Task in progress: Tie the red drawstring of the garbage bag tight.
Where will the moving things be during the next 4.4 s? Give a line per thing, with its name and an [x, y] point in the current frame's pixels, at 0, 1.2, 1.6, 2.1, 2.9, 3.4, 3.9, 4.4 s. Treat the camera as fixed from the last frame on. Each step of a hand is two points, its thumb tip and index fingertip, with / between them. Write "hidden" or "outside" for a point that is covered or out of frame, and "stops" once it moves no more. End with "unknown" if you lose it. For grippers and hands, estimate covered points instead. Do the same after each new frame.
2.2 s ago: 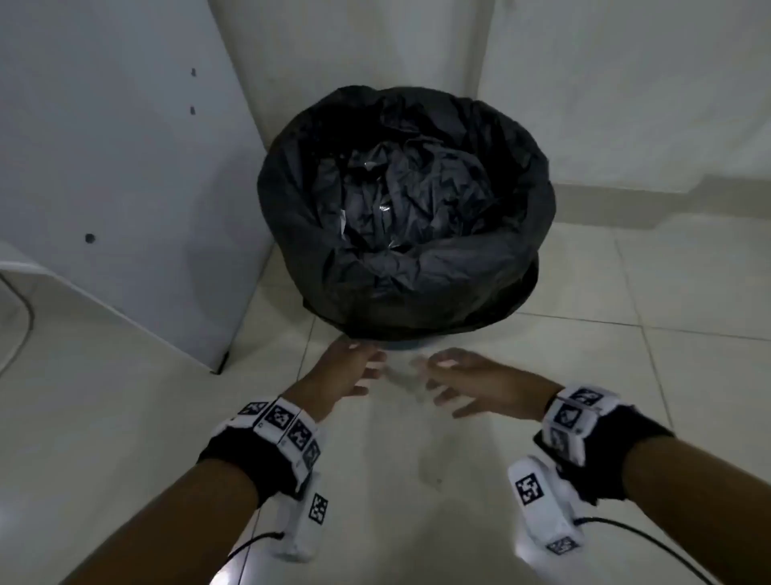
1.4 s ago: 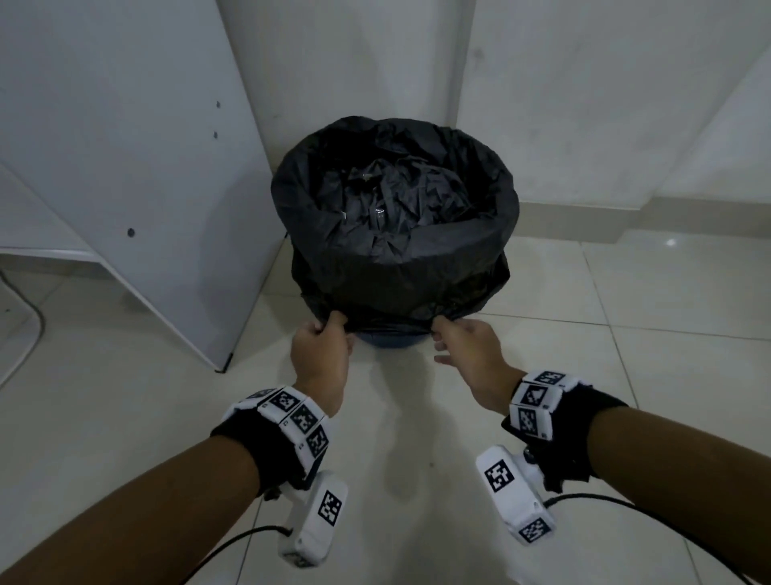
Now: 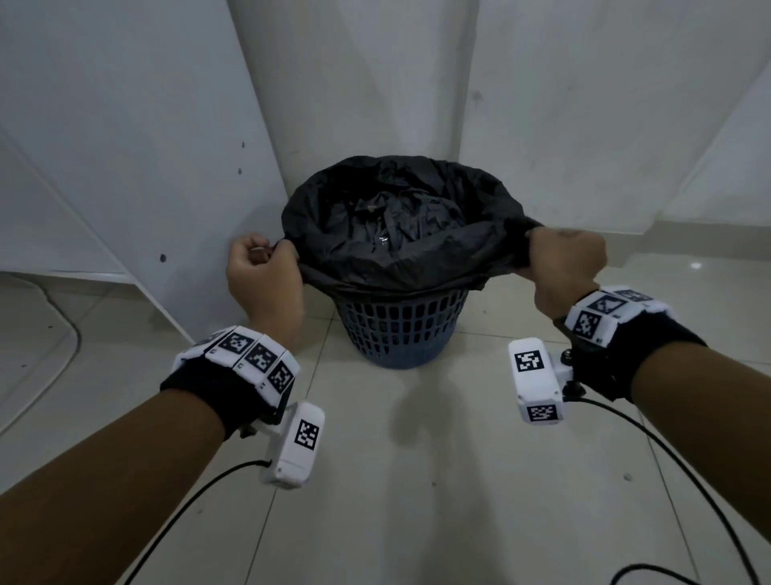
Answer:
black garbage bag with red drawstring: [404, 227] [399, 214] [404, 214] [405, 213] [402, 198] [412, 159] [419, 176] [433, 178]
left hand: [288, 253]/[273, 246] [290, 191]/[287, 150] [304, 127]/[316, 123] [289, 180]/[296, 185] [323, 160]/[293, 172] outside [310, 25]/outside outside
right hand: [525, 241]/[523, 243] [522, 140]/[524, 77] [502, 153]/[491, 155] [508, 178]/[507, 169] [464, 97]/[486, 61] outside [414, 96]/[432, 91] [333, 37]/[346, 30]

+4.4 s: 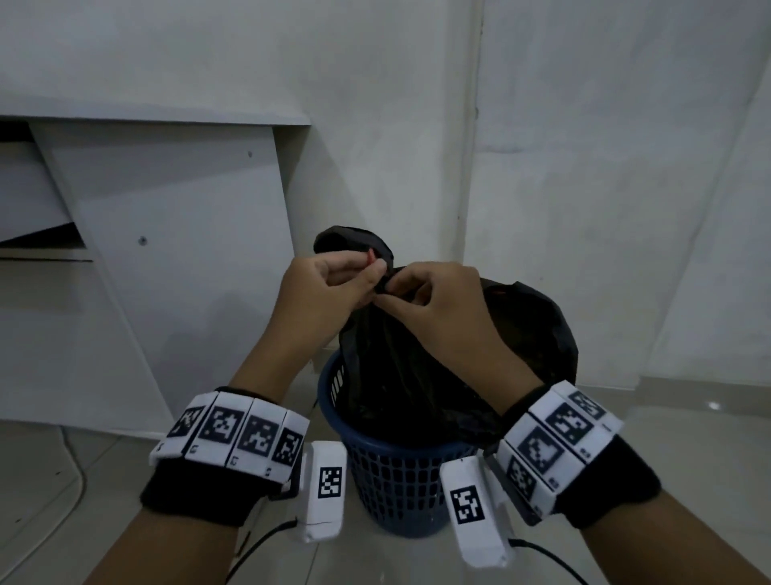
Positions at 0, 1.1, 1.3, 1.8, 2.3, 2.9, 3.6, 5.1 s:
black garbage bag with red drawstring: [440, 362] [459, 360] [450, 365] [432, 381] [437, 387] [423, 367] [409, 364] [403, 381]
left hand: [381, 263]/[378, 258] [423, 254]/[419, 252] [433, 273]/[420, 274] [423, 296]/[416, 311] [419, 315]/[417, 332] [408, 252]/[436, 272] [370, 289]/[350, 289] [274, 182]/[272, 193]
right hand: [375, 295]/[383, 289] [489, 294]/[506, 306] [453, 290]/[460, 293] [425, 316]/[422, 310] [439, 332]/[442, 327] [380, 310]/[386, 261] [448, 310]/[403, 293] [402, 335]/[395, 331]

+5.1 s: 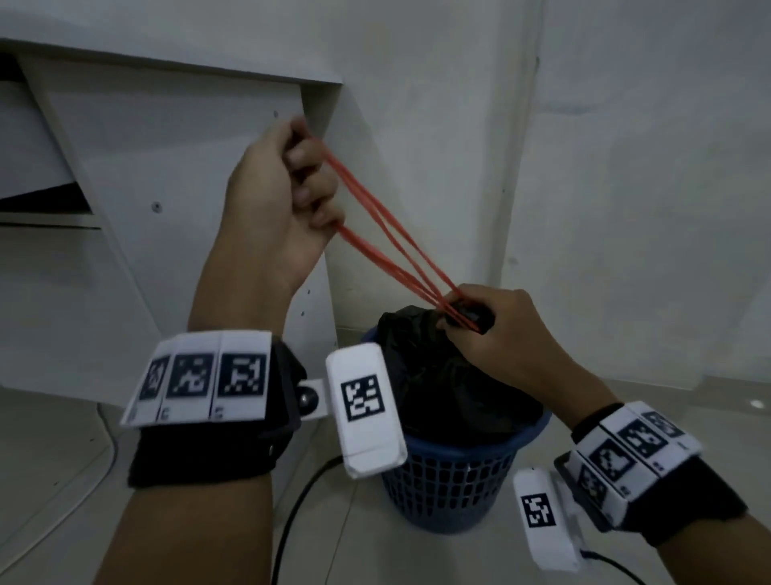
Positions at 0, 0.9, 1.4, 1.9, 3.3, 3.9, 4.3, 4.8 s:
black garbage bag with red drawstring: [452, 380] [438, 391] [457, 403] [454, 392] [458, 371] [457, 359] [462, 350] [467, 348]
left hand: [304, 133]/[302, 145] [293, 166]/[280, 184] [301, 174]/[324, 182] [317, 194]/[338, 180] [472, 265]/[463, 293] [429, 242]/[437, 245] [377, 179]/[397, 179] [445, 140]/[444, 124]
right hand: [447, 323]/[440, 319] [426, 359]/[441, 381] [442, 351]/[431, 356] [441, 326]/[438, 349] [477, 262]/[462, 268] [501, 249]/[493, 253] [525, 175]/[510, 182] [538, 123]/[519, 129]

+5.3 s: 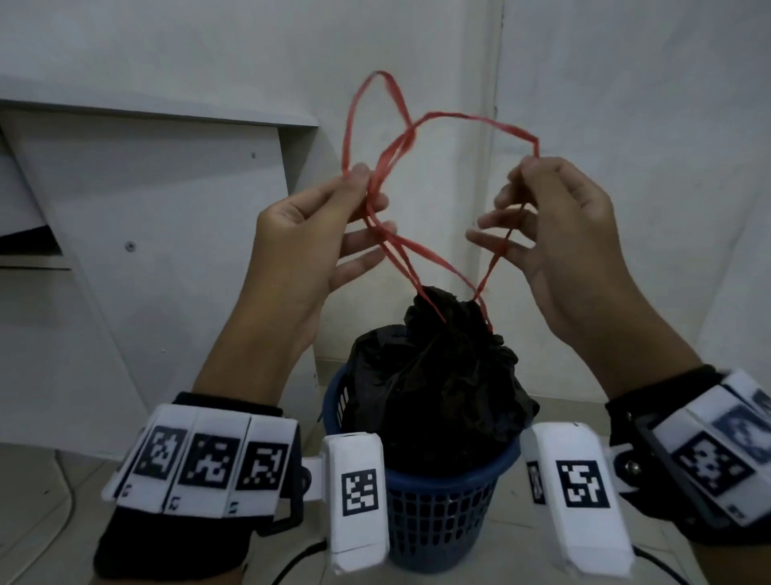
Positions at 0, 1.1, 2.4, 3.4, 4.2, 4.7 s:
black garbage bag with red drawstring: [436, 388] [441, 405] [435, 394] [447, 406] [445, 408] [437, 409]
left hand: [364, 173]/[381, 184] [418, 213]/[424, 259] [337, 206]/[367, 231] [435, 236]/[451, 260] [416, 233]/[413, 237] [427, 232]/[424, 239]
right hand: [524, 164]/[506, 183] [469, 197]/[491, 231] [494, 215]/[479, 244] [446, 266]/[435, 283] [415, 268]/[448, 212] [416, 268]/[412, 309]

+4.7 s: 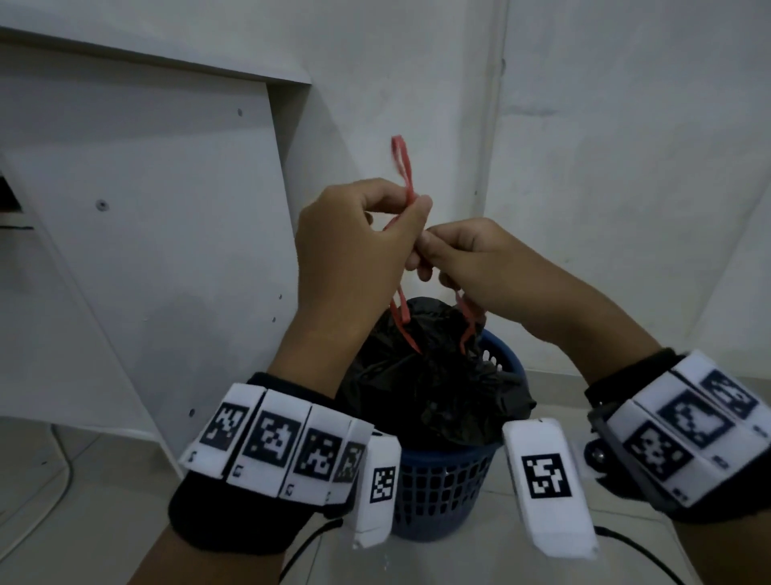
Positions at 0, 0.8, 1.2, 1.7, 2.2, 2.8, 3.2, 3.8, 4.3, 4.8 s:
black garbage bag with red drawstring: [436, 380] [436, 384] [436, 388] [430, 372] [431, 364] [434, 352] [437, 354] [439, 379] [437, 384] [431, 379]
left hand: [429, 187]/[424, 196] [416, 233]/[408, 257] [414, 246]/[407, 261] [343, 233]/[357, 222] [402, 260]/[398, 251] [387, 251]/[380, 244] [384, 253]/[388, 245] [423, 287]/[439, 305] [419, 278]/[421, 280] [433, 308]/[428, 296]
right hand: [416, 229]/[411, 273] [403, 228]/[418, 206] [389, 266]/[391, 245] [510, 195]/[500, 202] [460, 280]/[470, 274] [499, 255]/[492, 262] [524, 261]/[513, 275] [446, 295]/[432, 294] [438, 305]/[429, 301] [434, 291]/[427, 291]

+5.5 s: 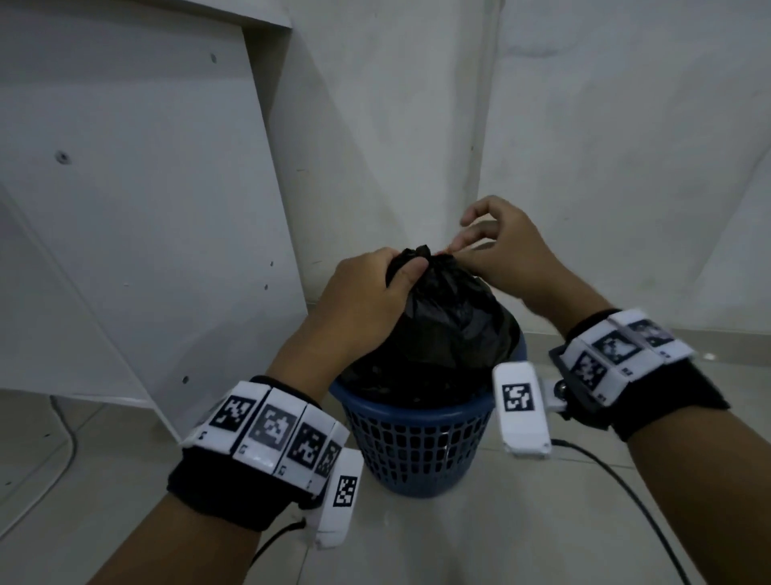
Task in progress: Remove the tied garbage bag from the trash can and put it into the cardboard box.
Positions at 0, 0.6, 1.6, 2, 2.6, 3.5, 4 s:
black garbage bag with red drawstring: [434, 332] [431, 316] [437, 331] [431, 341] [430, 334] [446, 355] [449, 352]
left hand: [423, 254]/[409, 285] [399, 264]/[394, 248] [409, 259]/[430, 290] [413, 282]/[418, 319] [382, 275]/[390, 279] [488, 342]/[478, 347] [481, 346]/[475, 325]
right hand: [447, 254]/[462, 230] [470, 237]/[460, 257] [460, 243]/[441, 272] [461, 268]/[448, 300] [480, 260]/[460, 285] [444, 276]/[442, 308] [457, 296]/[440, 320]

